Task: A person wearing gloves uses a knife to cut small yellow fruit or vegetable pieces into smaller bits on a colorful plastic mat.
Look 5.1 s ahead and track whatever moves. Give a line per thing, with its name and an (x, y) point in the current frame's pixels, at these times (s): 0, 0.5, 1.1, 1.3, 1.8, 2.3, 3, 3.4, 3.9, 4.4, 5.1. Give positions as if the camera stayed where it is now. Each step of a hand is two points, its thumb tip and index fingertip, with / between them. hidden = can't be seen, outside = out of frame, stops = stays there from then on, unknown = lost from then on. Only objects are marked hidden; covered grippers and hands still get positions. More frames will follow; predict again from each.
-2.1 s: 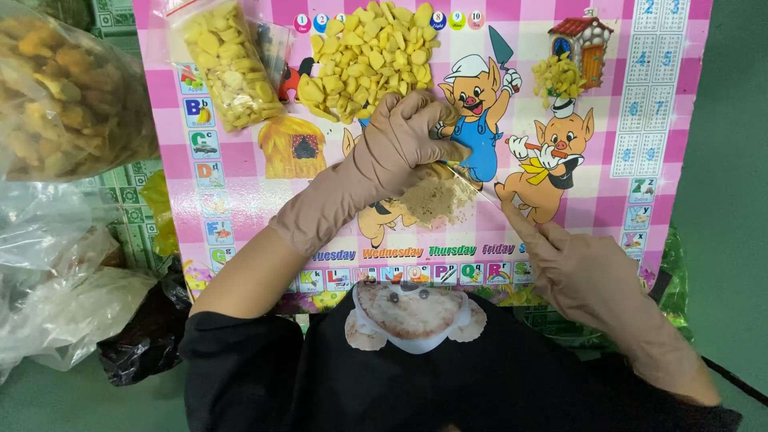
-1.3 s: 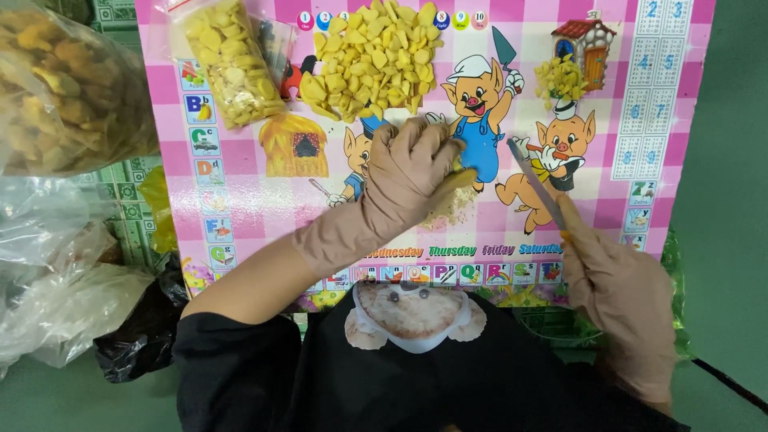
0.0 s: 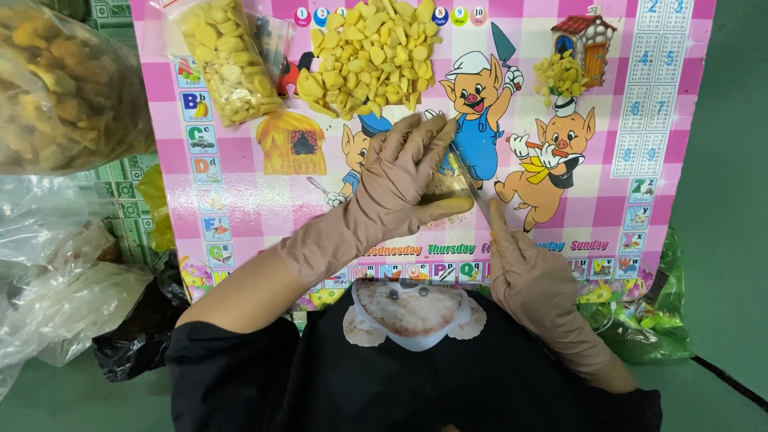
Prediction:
knife with orange handle: (485, 206) (485, 207) (480, 203) (480, 202) (480, 200) (481, 190) (484, 192) (488, 199) (484, 193) (499, 200) (494, 201)
small yellow slice: (449, 166) (454, 166) (454, 163) (454, 162) (452, 160) hidden hidden hidden hidden hidden (457, 147)
left hand: (474, 211)/(456, 118) (470, 207)/(462, 124) (465, 196)/(461, 124) (466, 196)/(461, 123) (464, 187)/(459, 120) (494, 75)/(496, 42) (493, 88)/(505, 54) (460, 161)/(462, 129) (457, 158)/(461, 124) (454, 155)/(460, 129) (452, 183)/(471, 111)
right hand: (495, 251)/(491, 200) (494, 257)/(490, 202) (491, 264)/(485, 205) (490, 262)/(486, 202) (491, 267)/(486, 204) (494, 246)/(492, 192) (500, 253)/(494, 191) (508, 235)/(500, 193) (505, 251)/(489, 192) (523, 231)/(504, 186) (512, 243)/(493, 194)

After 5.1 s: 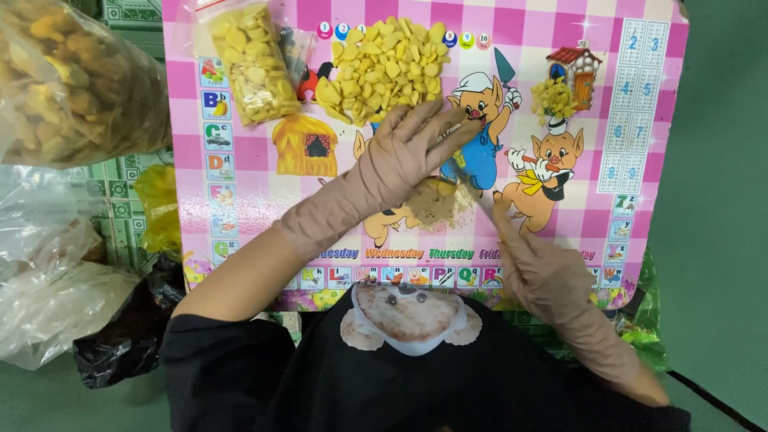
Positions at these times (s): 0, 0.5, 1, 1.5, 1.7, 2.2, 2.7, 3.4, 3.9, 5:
knife with orange handle: (491, 210) (535, 168) (529, 188) (578, 118) (589, 131) (566, 157) (540, 143) (534, 148) (500, 164) (499, 167)
left hand: (450, 193)/(474, 126) (438, 155)/(474, 118) (421, 114)/(414, 63) (403, 104)/(401, 54) (403, 102)/(400, 56) (380, 83)/(379, 70) (394, 85)/(381, 79) (434, 142)/(438, 128) (433, 149)/(448, 118) (450, 150)/(450, 122)
right hand: (506, 250)/(491, 203) (544, 201)/(548, 162) (539, 213)/(526, 173) (617, 114)/(589, 99) (612, 135)/(600, 117) (583, 176)/(582, 146) (561, 166)/(556, 131) (551, 167)/(551, 138) (522, 182)/(514, 150) (527, 181)/(504, 159)

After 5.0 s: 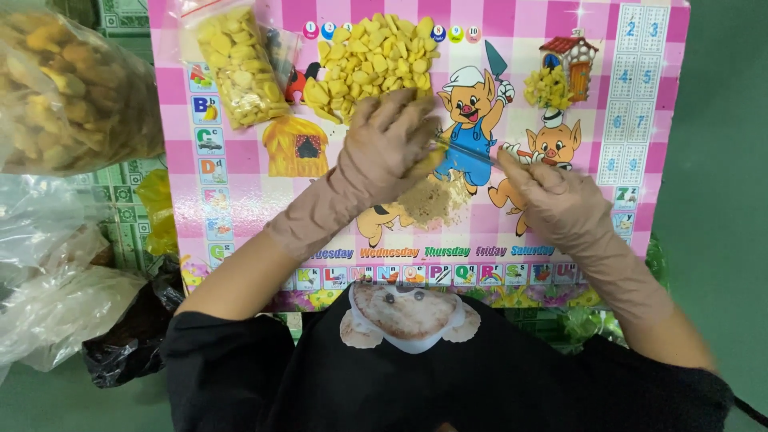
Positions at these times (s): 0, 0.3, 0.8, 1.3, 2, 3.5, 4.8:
knife with orange handle: (494, 162) (507, 162) (606, 191) (521, 167) (507, 161) (533, 168) (511, 161)
small yellow slice: (433, 144) (450, 147) (448, 147) (446, 148) hidden hidden (448, 144)
left hand: (441, 147)/(440, 118) (449, 155)/(455, 133) (454, 148)/(447, 116) (456, 188)/(442, 110) (453, 182)/(437, 110) (457, 160)/(451, 134) (437, 185)/(449, 126)
right hand: (524, 176)/(498, 154) (545, 179)/(515, 154) (660, 224)/(633, 182) (559, 176)/(535, 162) (545, 171)/(514, 151) (583, 190)/(551, 167) (551, 163)/(522, 153)

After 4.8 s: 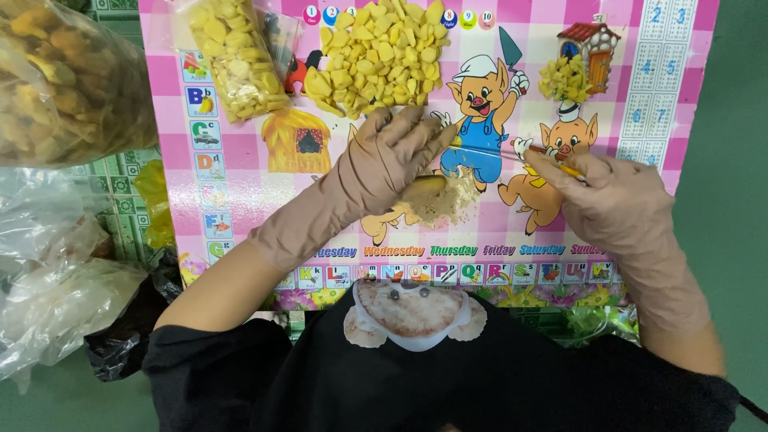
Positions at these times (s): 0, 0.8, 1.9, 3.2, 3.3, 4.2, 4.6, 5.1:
knife with orange handle: (521, 158) (575, 171) (534, 132) (533, 135) (533, 136) (539, 134) (539, 133) (549, 136)
small yellow slice: (455, 142) hidden (520, 67) hidden hidden hidden hidden hidden
left hand: (442, 184)/(455, 122) (472, 167)/(468, 124) (389, 102)/(374, 50) (372, 73)/(366, 57) (365, 74)/(365, 57) (439, 156)/(459, 146) (428, 164)/(456, 129) (446, 152)/(460, 129)
right hand: (563, 161)/(533, 150) (643, 189)/(593, 165) (550, 178)/(550, 120) (537, 178)/(540, 132) (537, 178)/(543, 132) (545, 174)/(547, 129) (544, 174)/(548, 128) (559, 171)/(560, 127)

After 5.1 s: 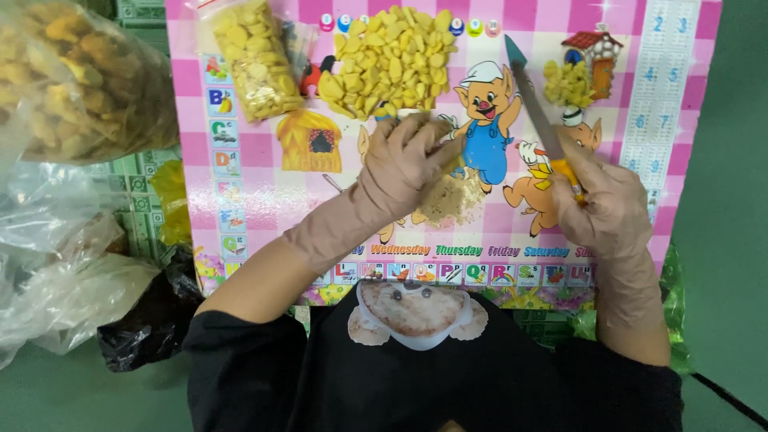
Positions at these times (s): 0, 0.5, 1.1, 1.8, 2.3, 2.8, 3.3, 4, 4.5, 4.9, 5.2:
knife with orange handle: (551, 142) (519, 163) (509, 165) (505, 169) (516, 171) (525, 170) (524, 185) (525, 173) (547, 167) (519, 195) (530, 190)
small yellow slice: hidden hidden (463, 154) hidden hidden hidden (456, 168) stops
left hand: (449, 156)/(463, 133) (436, 170)/(461, 126) (445, 174)/(452, 130) (468, 183)/(480, 136) (468, 176)/(471, 147) (468, 187)/(473, 142) (469, 195)/(467, 145) (469, 194)/(466, 145) (464, 187)/(463, 126) (453, 191)/(473, 148) (454, 193)/(470, 150)
right hand: (560, 176)/(561, 133) (541, 184)/(526, 155) (526, 169)/(510, 141) (531, 168)/(498, 146) (559, 180)/(517, 151) (553, 175)/(535, 159) (549, 189)/(530, 174) (554, 179)/(539, 167) (565, 176)/(557, 148) (549, 211)/(525, 177) (555, 206)/(539, 177)

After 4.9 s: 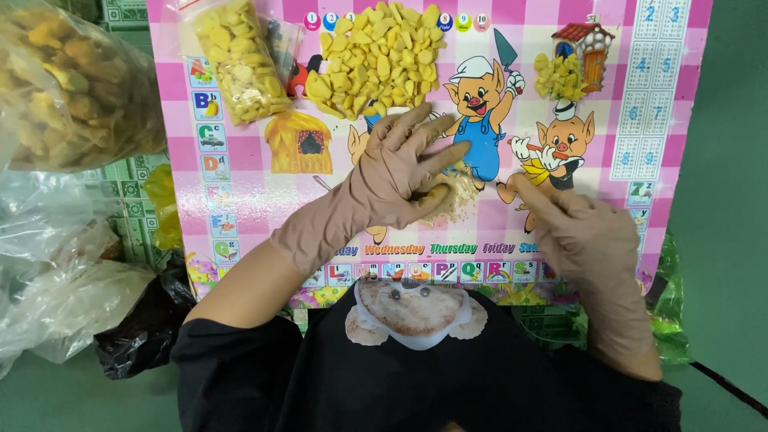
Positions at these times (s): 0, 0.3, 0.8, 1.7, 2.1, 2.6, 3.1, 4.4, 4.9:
knife with orange handle: (516, 192) (527, 186) (522, 166) (524, 180) (524, 171) (515, 193) (524, 192) (509, 183) (507, 178)
left hand: (448, 189)/(466, 145) (449, 191)/(464, 147) (450, 190)/(464, 136) (451, 193)/(471, 144) (451, 193)/(466, 131) (451, 181)/(461, 125) (442, 177)/(445, 163) (435, 174)/(446, 148) (438, 173)/(446, 149)
right hand: (546, 208)/(521, 174) (553, 202)/(535, 173) (560, 164)/(532, 153) (547, 199)/(522, 165) (558, 171)/(530, 151) (542, 210)/(522, 168) (558, 218)/(533, 171) (541, 200)/(513, 164) (541, 190)/(510, 162)

